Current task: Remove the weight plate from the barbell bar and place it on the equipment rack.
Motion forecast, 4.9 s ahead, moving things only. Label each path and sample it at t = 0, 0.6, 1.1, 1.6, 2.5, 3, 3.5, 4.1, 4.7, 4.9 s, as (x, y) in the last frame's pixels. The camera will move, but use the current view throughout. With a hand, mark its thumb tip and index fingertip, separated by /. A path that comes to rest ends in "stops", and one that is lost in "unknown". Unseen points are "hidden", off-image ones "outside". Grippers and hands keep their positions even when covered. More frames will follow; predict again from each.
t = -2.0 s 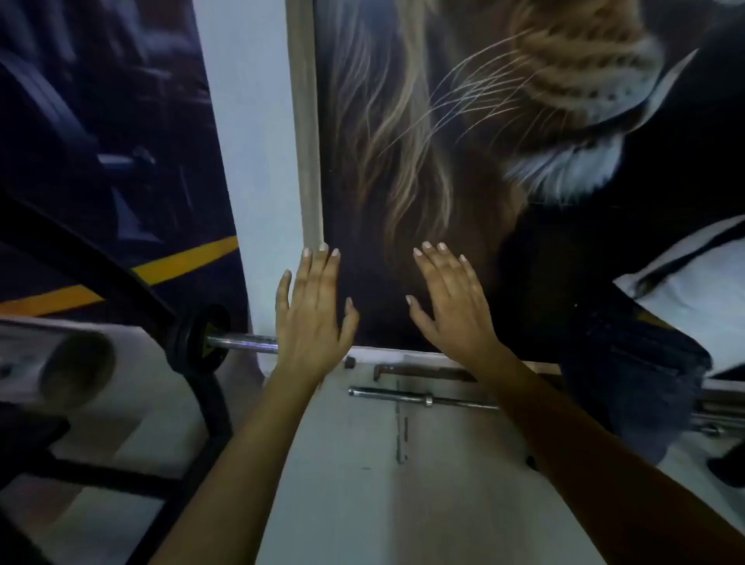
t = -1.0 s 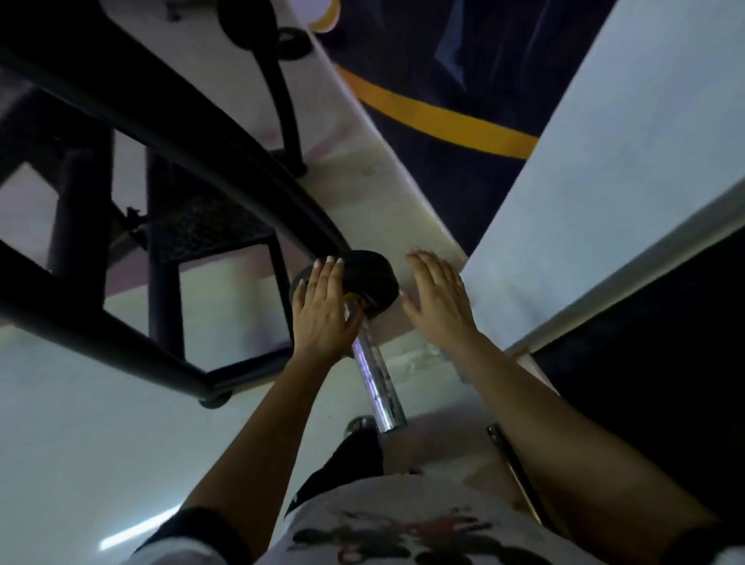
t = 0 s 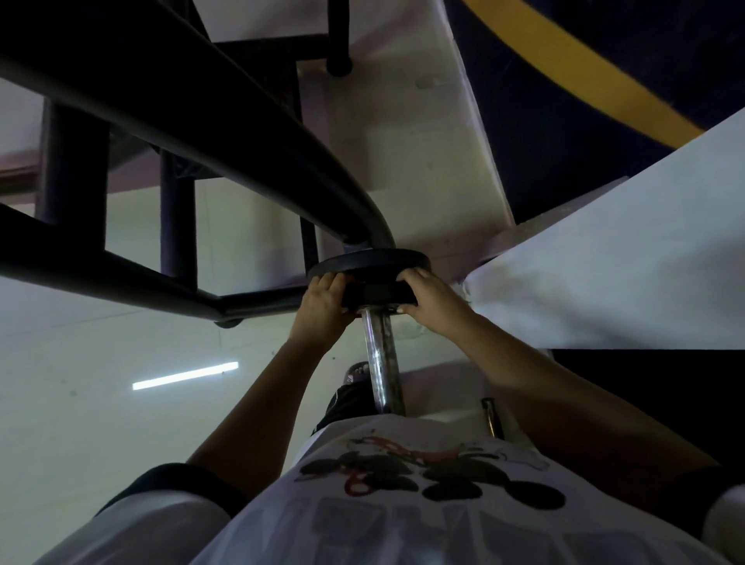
black weight plate with yellow triangle: (377, 294) (382, 355) (389, 462) outside hidden outside hidden hidden hidden hidden
left hand: (356, 312)/(349, 282) (364, 389)/(360, 358) (370, 532)/(363, 507) outside unknown
right hand: (403, 310)/(401, 283) (416, 378)/(405, 352) (429, 509)/(413, 479) outside unknown

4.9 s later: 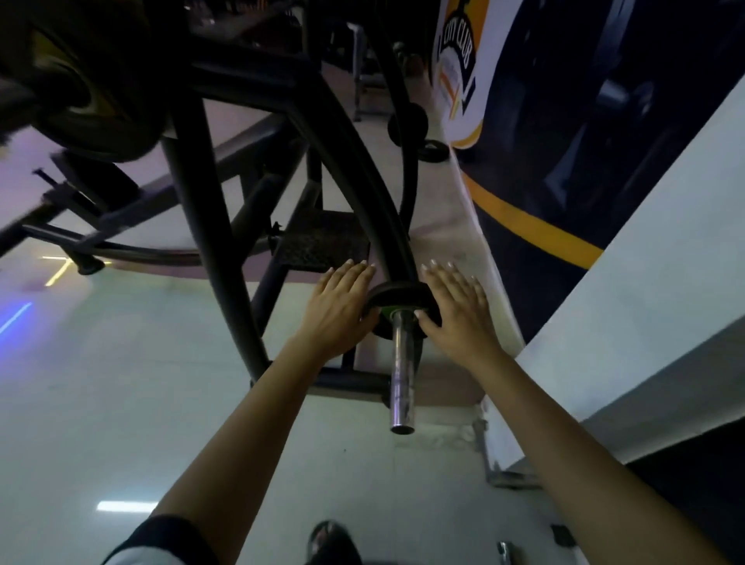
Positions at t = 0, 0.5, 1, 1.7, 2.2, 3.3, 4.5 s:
black weight plate with green triangle: (400, 309) (406, 300) (402, 312) (395, 488) (122, 448) outside outside
left hand: (378, 304)/(371, 260) (390, 303)/(381, 275) (381, 306)/(385, 300) (363, 485)/(366, 461) (33, 458)/(15, 413) outside outside
right hand: (418, 309)/(427, 264) (426, 293)/(430, 272) (419, 311)/(418, 298) (420, 489)/(412, 457) (156, 427)/(124, 379) outside (4, 31)/outside

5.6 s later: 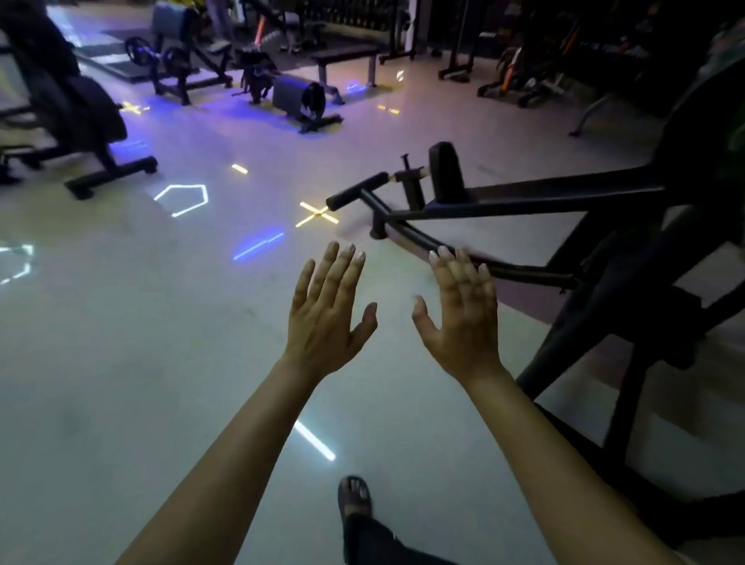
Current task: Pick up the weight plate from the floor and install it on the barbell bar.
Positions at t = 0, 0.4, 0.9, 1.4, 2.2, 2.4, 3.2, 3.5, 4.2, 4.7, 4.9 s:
left hand: (372, 295)/(358, 250) (305, 256)/(291, 233) (268, 186)/(257, 173) (267, 134)/(262, 125) (302, 77)/(302, 73) (321, 72)/(323, 69) (418, 67)/(423, 65) (456, 63)/(463, 61) (549, 70)/(558, 68) (623, 76)/(635, 73) (651, 80)/(664, 77)
right hand: (419, 293)/(435, 254) (342, 259)/(348, 231) (298, 192)/(300, 171) (289, 138)/(291, 125) (315, 85)/(322, 78) (332, 79)/(338, 73) (426, 73)/(433, 70) (463, 68)/(470, 66) (553, 75)/(562, 75) (627, 79)/(637, 78) (655, 83)/(665, 82)

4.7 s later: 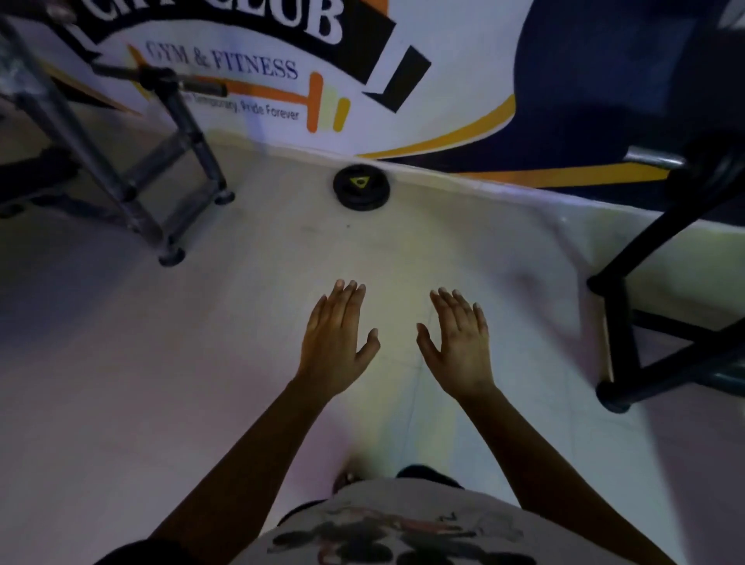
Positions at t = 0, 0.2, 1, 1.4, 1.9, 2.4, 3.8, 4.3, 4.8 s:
black weight plate with yellow triangle: (702, 172) (702, 172) (702, 172) (702, 172) (702, 172) (705, 173) (644, 170) (602, 149) (610, 100)
left hand: (372, 331)/(359, 289) (379, 245)/(374, 211) (489, 120)/(499, 98) (571, 101)/(590, 85) (681, 109)/(706, 96) (710, 130)/(737, 125) (656, 127)/(669, 132) (607, 106)/(624, 108) (612, 44)/(642, 33)
right hand: (422, 324)/(436, 292) (420, 244)/(435, 221) (510, 120)/(528, 112) (586, 105)/(609, 100) (693, 117)/(718, 116) (722, 135)/(742, 142) (664, 140)/(671, 143) (612, 121)/(630, 122) (611, 62)/(642, 48)

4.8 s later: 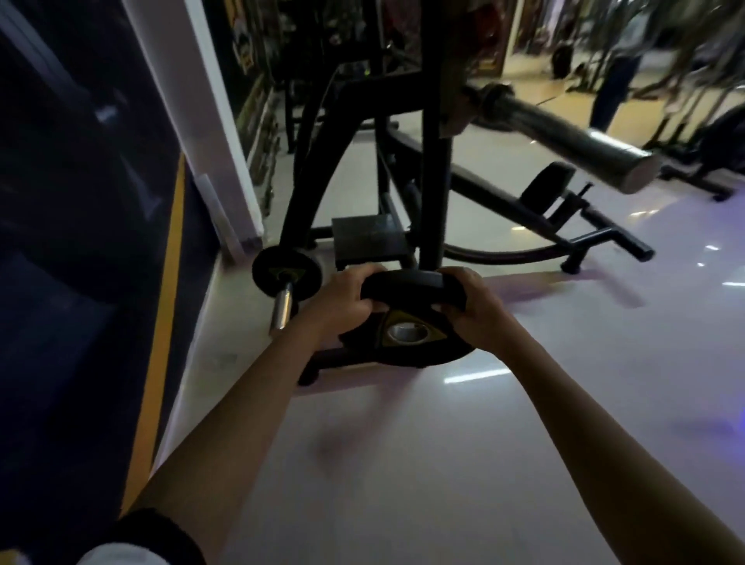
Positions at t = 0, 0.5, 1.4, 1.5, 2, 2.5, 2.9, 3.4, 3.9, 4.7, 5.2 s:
black weight plate with yellow triangle: (409, 320) (626, 234) (545, 133) (531, 125) (497, 106) (502, 98) stops
left hand: (386, 306)/(391, 271) (629, 206)/(639, 163) (542, 85)/(540, 50) (532, 79)/(526, 48) (494, 70)/(489, 39) (522, 78)/(511, 46) (599, 101)/(585, 52) (588, 207)/(579, 155) (395, 245)/(376, 210) (272, 237)/(260, 221) (271, 263)/(274, 255)
right hand: (439, 306)/(438, 272) (698, 202)/(703, 154) (577, 83)/(597, 38) (562, 80)/(583, 39) (517, 73)/(529, 44) (546, 83)/(573, 40) (639, 111)/(659, 62) (622, 207)/(650, 159) (425, 244)/(429, 210) (299, 241)/(302, 227) (298, 263)/(297, 258)

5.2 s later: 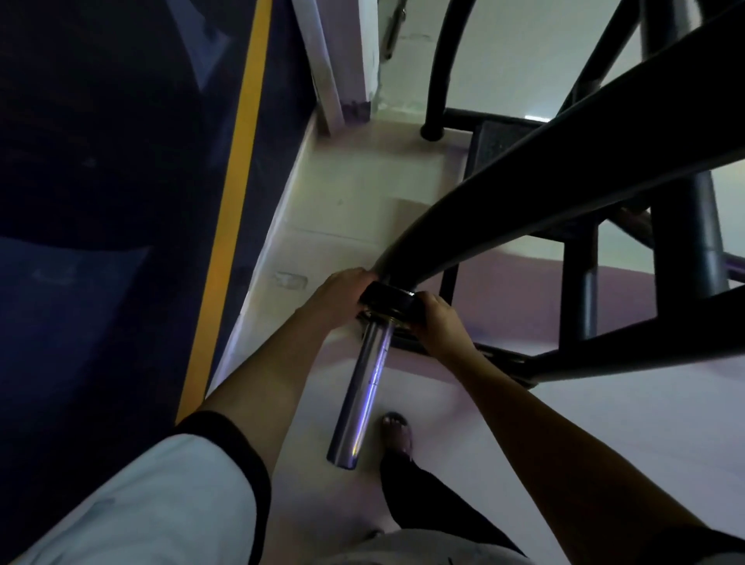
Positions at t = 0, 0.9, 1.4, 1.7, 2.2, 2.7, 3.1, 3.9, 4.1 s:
black weight plate with green triangle: (390, 303) (344, 549) outside hidden hidden hidden hidden hidden hidden
left hand: (363, 305)/(372, 280) outside outside unknown
right hand: (411, 321)/(413, 301) outside outside unknown

